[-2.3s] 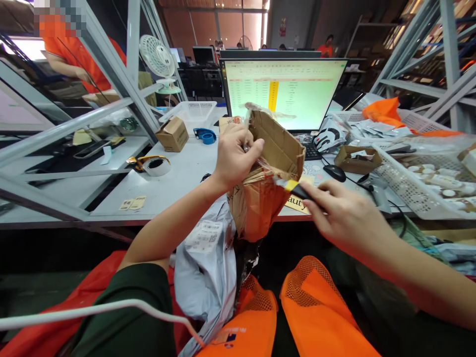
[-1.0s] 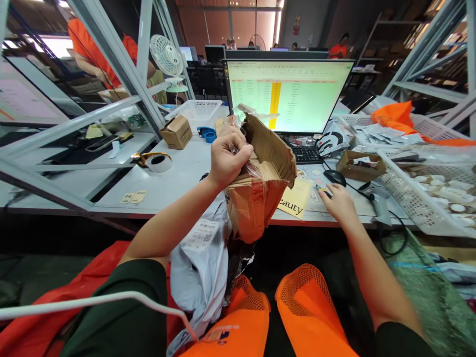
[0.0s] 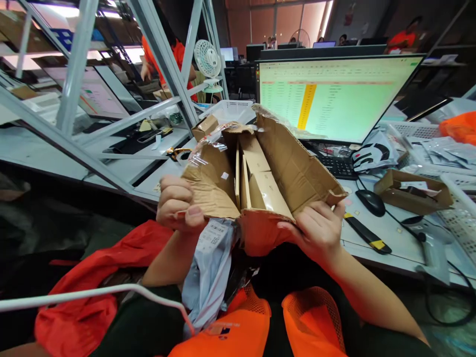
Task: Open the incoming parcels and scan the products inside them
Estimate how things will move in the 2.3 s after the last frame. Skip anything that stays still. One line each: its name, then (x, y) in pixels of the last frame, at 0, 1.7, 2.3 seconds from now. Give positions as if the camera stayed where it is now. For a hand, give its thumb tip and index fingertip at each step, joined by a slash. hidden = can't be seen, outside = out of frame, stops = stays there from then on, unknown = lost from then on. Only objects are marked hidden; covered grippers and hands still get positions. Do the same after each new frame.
brown cardboard parcel: (264, 183) (239, 192) (247, 190)
flat white beauty packet: (245, 183) (189, 217) (195, 212)
left hand: (205, 198)/(190, 205) (101, 189)/(95, 188) (171, 227)/(164, 220)
right hand: (279, 219)/(300, 229) (275, 211)/(288, 211) (294, 218)/(302, 212)

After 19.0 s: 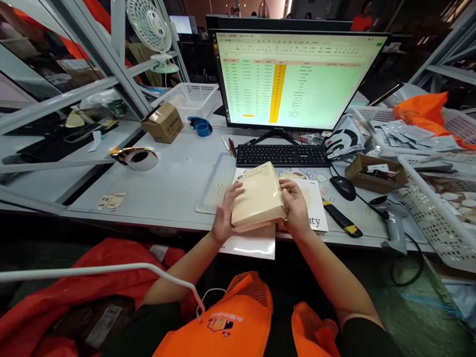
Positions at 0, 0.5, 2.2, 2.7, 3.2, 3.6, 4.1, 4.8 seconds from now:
grey barcode scanner: (394, 224) (394, 224) (394, 239) (342, 243) (350, 238) (338, 234) (314, 231) (349, 251)
cream beauty product box: (257, 196) (247, 214) (193, 200) (240, 203) (238, 204) (229, 207) (242, 213) (244, 208)
left hand: (223, 204)/(241, 189) (193, 229)/(226, 199) (171, 184)/(172, 179) (227, 180)/(208, 146) (224, 185)/(209, 157) (215, 187)/(201, 162) (232, 193)/(219, 165) (234, 184)/(223, 159)
right hand: (286, 189)/(277, 181) (270, 217)/(268, 192) (362, 249)/(370, 264) (320, 259)/(315, 230) (330, 251)/(323, 227) (319, 248)/(313, 223) (308, 248)/(299, 226) (332, 267)/(322, 236)

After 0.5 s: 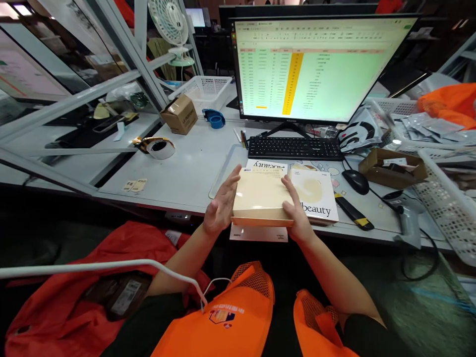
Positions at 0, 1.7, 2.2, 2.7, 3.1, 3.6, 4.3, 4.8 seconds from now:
grey barcode scanner: (409, 220) (406, 224) (354, 223) (362, 220) (349, 217) (325, 214) (360, 231) (369, 240)
cream beauty product box: (262, 195) (209, 184) (256, 183) (253, 187) (245, 189) (257, 194) (259, 190) (257, 188)
left hand: (215, 203)/(242, 181) (190, 168)/(190, 165) (245, 162)/(227, 132) (240, 168)/(225, 143) (232, 170)/(218, 148) (248, 176)/(235, 151) (249, 168)/(239, 146) (249, 164)/(239, 144)
right hand: (283, 201)/(280, 179) (373, 236)/(381, 251) (331, 241)/(326, 215) (340, 235)/(334, 213) (329, 231)/(324, 209) (318, 232)/(309, 212) (342, 249)/(332, 221) (350, 257)/(341, 228)

